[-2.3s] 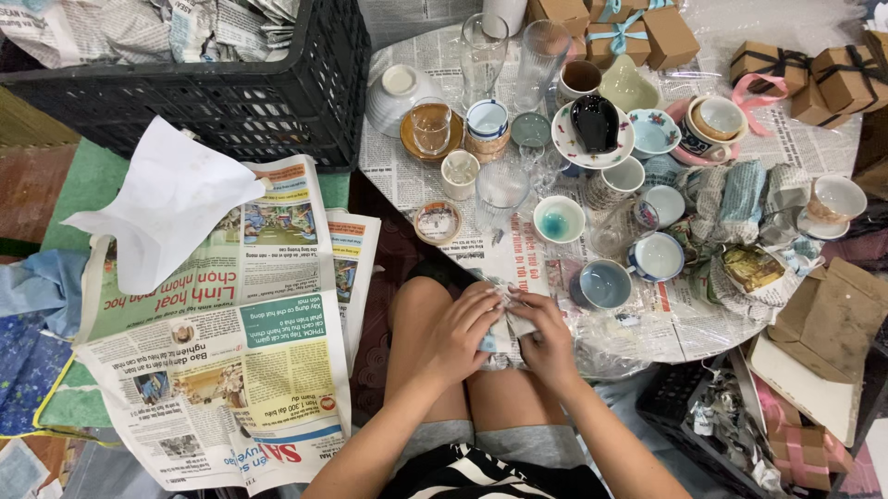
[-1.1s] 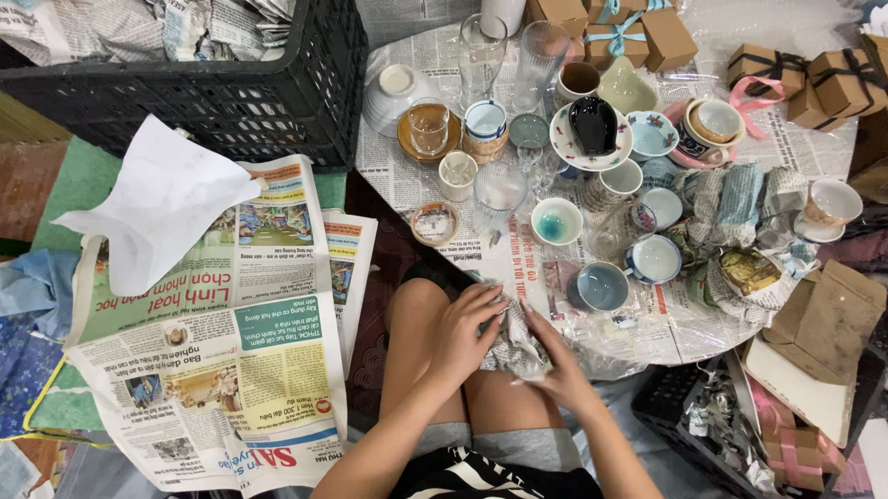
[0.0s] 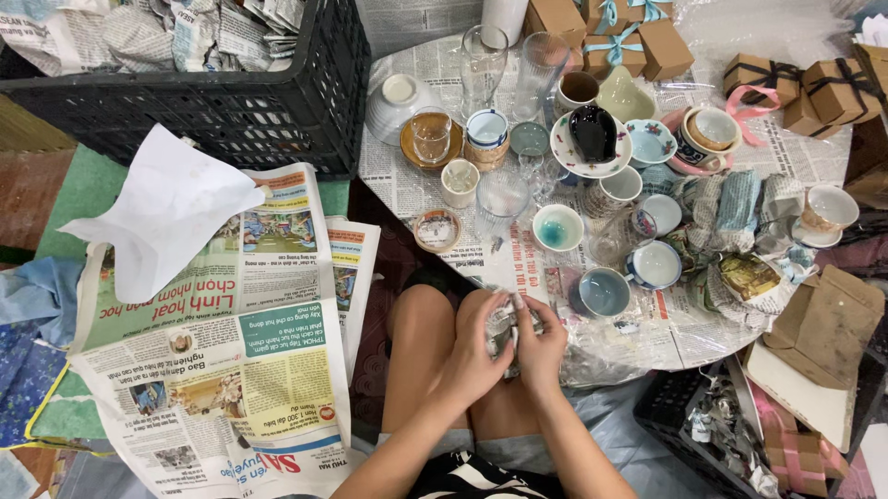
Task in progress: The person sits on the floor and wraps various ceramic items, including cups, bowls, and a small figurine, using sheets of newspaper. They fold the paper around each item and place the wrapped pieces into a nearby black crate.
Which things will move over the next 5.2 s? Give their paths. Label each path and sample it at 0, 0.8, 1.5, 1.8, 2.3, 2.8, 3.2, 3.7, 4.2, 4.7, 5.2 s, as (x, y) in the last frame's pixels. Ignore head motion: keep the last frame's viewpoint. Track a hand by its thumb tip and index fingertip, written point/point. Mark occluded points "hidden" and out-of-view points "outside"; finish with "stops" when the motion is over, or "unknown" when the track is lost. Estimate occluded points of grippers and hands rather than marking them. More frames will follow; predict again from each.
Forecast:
small white ceramic dish: hidden hidden hidden hidden hidden (478, 305) (481, 308) (486, 312) (493, 320) (480, 353) (494, 342)
crumpled newspaper sheet with red masthead: (502, 330) (511, 340) (503, 329) (502, 325) (499, 321) (489, 318) (498, 320) (481, 336) (491, 381) (485, 403) (496, 392)
left hand: (512, 342)/(495, 295) (523, 349)/(520, 318) (508, 325)/(500, 299) (480, 298)/(491, 287) (489, 305)/(485, 285) (441, 286)/(450, 288) (462, 299)/(444, 280) (468, 311)/(449, 271) (468, 307)/(448, 275) (451, 286)/(443, 285) (471, 319)/(448, 290)
right hand: (520, 306)/(522, 299) (522, 309)/(516, 298) (513, 300)/(512, 287) (520, 291)/(508, 301) (520, 300)/(524, 276) (531, 343)/(535, 294) (533, 349)/(553, 296) (525, 348)/(517, 320) (519, 377)/(507, 335) (519, 387)/(496, 372) (537, 365)/(520, 342)

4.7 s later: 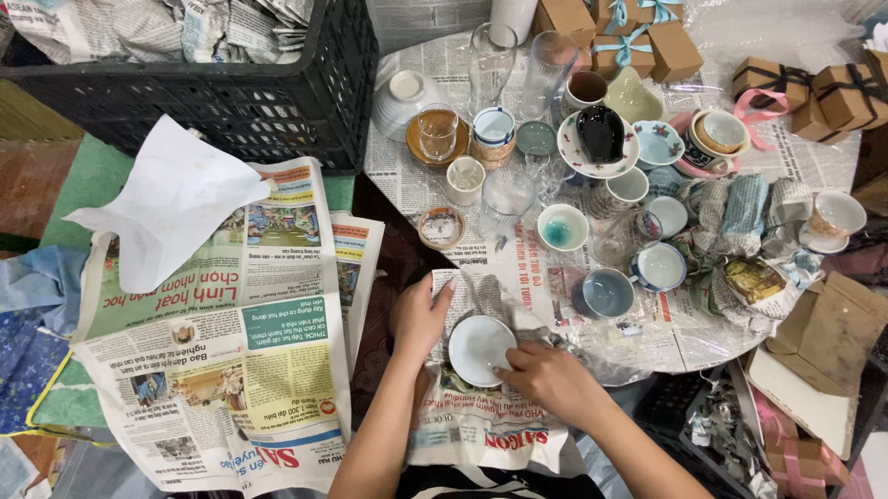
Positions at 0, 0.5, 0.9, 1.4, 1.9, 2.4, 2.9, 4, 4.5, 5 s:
small white ceramic dish: (481, 349) (496, 339) (502, 336) (511, 337) hidden hidden hidden hidden hidden hidden
crumpled newspaper sheet with red masthead: (486, 399) (497, 389) (508, 389) (530, 380) (502, 362) (504, 345) (496, 342) (503, 321) stops
left hand: (454, 282)/(445, 281) (473, 316)/(450, 286) (452, 315)/(452, 307) (490, 369)/(496, 346) (483, 361)/(496, 346) (471, 342)/(481, 319) (458, 371)/(464, 348) (493, 345)/(495, 324) (487, 334)/(484, 317) (493, 331)/(498, 304)
right hand: (519, 384)/(497, 368) (538, 362)/(521, 339) (542, 360)/(526, 335) (584, 343)/(577, 317) (534, 357)/(533, 346) (510, 337)/(519, 327) (510, 332)/(515, 319) (526, 339)/(529, 313) (511, 318)/(502, 301) (506, 320)/(512, 314)

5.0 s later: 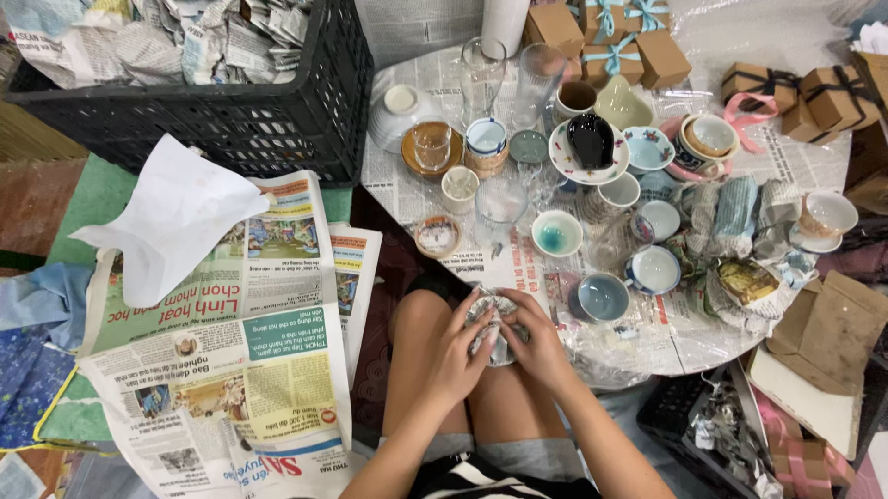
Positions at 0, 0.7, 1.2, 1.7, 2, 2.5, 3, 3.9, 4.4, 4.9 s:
crumpled newspaper sheet with red masthead: (493, 328) (495, 337) (490, 336) (493, 334) (500, 329) (567, 325) (669, 342) (675, 334) stops
left hand: (488, 338)/(492, 311) (494, 329)/(478, 309) (488, 333)/(480, 329) (485, 315)/(491, 303) (488, 308)/(491, 301) (567, 315)/(558, 294) (594, 329)/(572, 303) (572, 308)/(561, 286) (337, 272)/(319, 258) (256, 115)/(234, 96)
right hand: (500, 327)/(505, 321) (500, 344)/(515, 317) (507, 338)/(511, 306) (508, 322)/(507, 309) (508, 341)/(503, 328) (592, 338)/(602, 325) (694, 352)/(703, 350) (598, 318)/(604, 315) (429, 278)/(425, 261) (310, 137)/(307, 100)

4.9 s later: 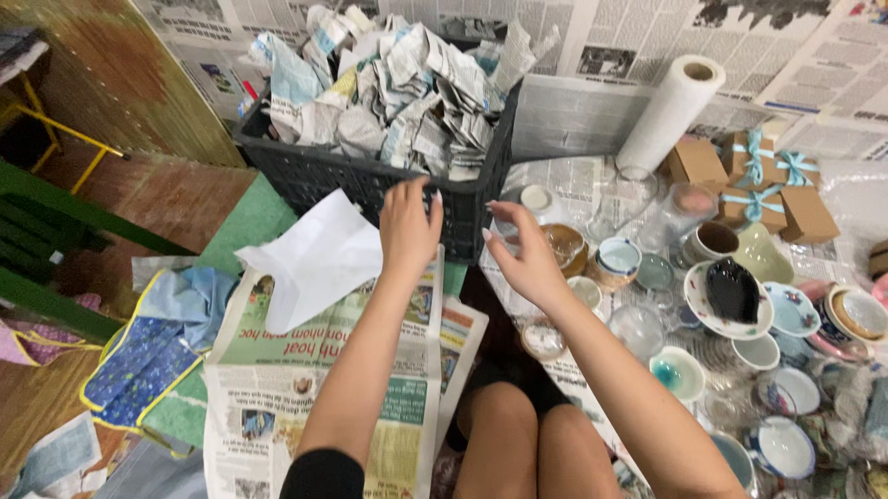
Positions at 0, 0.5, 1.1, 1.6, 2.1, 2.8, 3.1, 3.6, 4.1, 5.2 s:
newspaper sheet with blue headline: hidden (432, 128) (458, 158) (562, 378) (597, 436) (585, 455) (591, 454) (609, 429) (630, 476) (536, 483)
left hand: (437, 201)/(424, 181) (428, 144)/(418, 137) (445, 211)/(443, 209) (521, 425)/(522, 401) (562, 453)/(552, 434) (533, 432)/(545, 436) (526, 437)/(534, 429) (519, 441)/(506, 428) outside/(575, 456) (437, 455)/(430, 454)
right hand: (488, 238)/(494, 205) (458, 180)/(457, 168) (510, 184)/(484, 182) (592, 403)/(570, 375) (647, 457)/(623, 423) outside (670, 471)/(693, 445) (643, 480)/(633, 472) (663, 489)/(676, 465) outside/(641, 473)

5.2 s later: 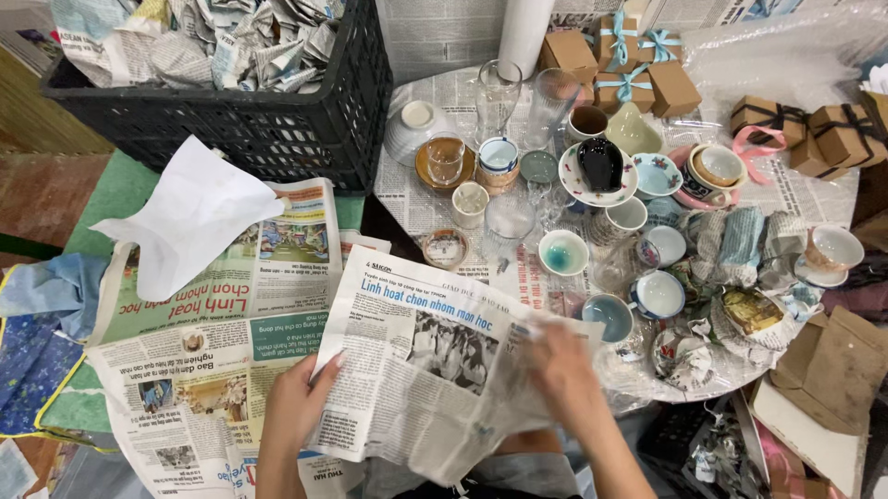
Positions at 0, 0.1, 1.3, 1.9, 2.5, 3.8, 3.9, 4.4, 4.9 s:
newspaper sheet with blue headline: (437, 363) (434, 363) (451, 361) (447, 367) (425, 339) (438, 334) (437, 334) (440, 337) (428, 328)
tall clear drinking glass: (508, 225) (508, 225) (508, 225) (508, 225) (510, 224) (513, 357) (511, 354) (509, 347) (527, 284)
left hand: (339, 361)/(338, 366) (338, 361)/(338, 364) (363, 372)/(366, 323) (531, 425)/(522, 358) (487, 404)/(500, 355) (472, 421)/(469, 331) (458, 401)/(444, 319) (349, 329)/(320, 313) (474, 369)/(471, 321)
right hand: (543, 372)/(526, 330) (526, 387)/(499, 361) (536, 387)/(530, 356) (547, 329)/(558, 286) (501, 250)/(526, 236) (545, 328)/(542, 309) (547, 323)/(545, 304) (531, 309)/(529, 302) (564, 260)/(574, 255)

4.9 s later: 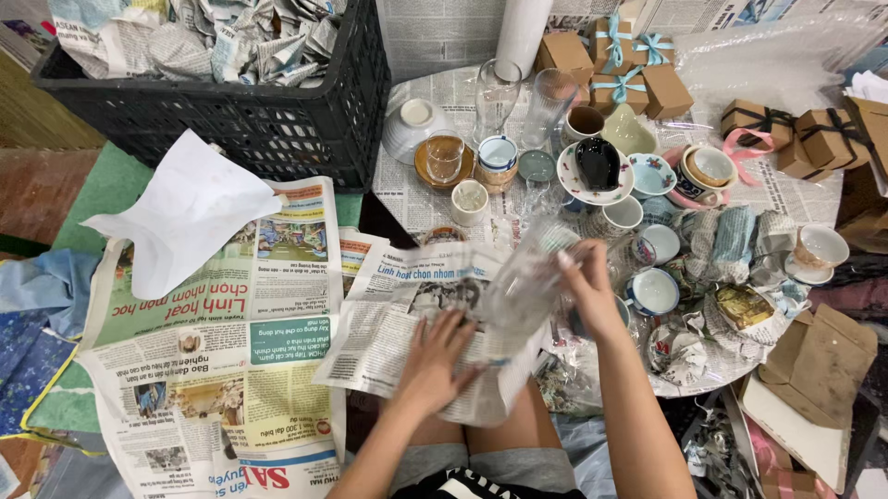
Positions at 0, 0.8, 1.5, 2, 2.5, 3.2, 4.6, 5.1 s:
newspaper sheet with blue headline: (427, 326) (435, 345) (442, 350) (440, 346) (438, 348) (425, 362) (490, 365) (511, 372)
tall clear drinking glass: (527, 281) (521, 220) stops
blue-grey ceramic cup: (617, 313) (617, 313) (607, 321) (605, 319) (501, 325) (497, 338) hidden hidden
left hand: (474, 366)/(471, 318) (520, 403)/(527, 363) (534, 415)/(530, 362) (530, 417)/(526, 364) (522, 421)/(506, 368) (329, 346)/(329, 353) (498, 360)/(500, 325) (483, 367)/(495, 337)
right hand: (563, 257)/(572, 252) (508, 243)/(530, 227) (590, 341)/(605, 320) (590, 343)/(597, 335) (516, 359)/(515, 344) (510, 372)/(502, 360) (506, 385)/(522, 337) (573, 371)/(560, 369)

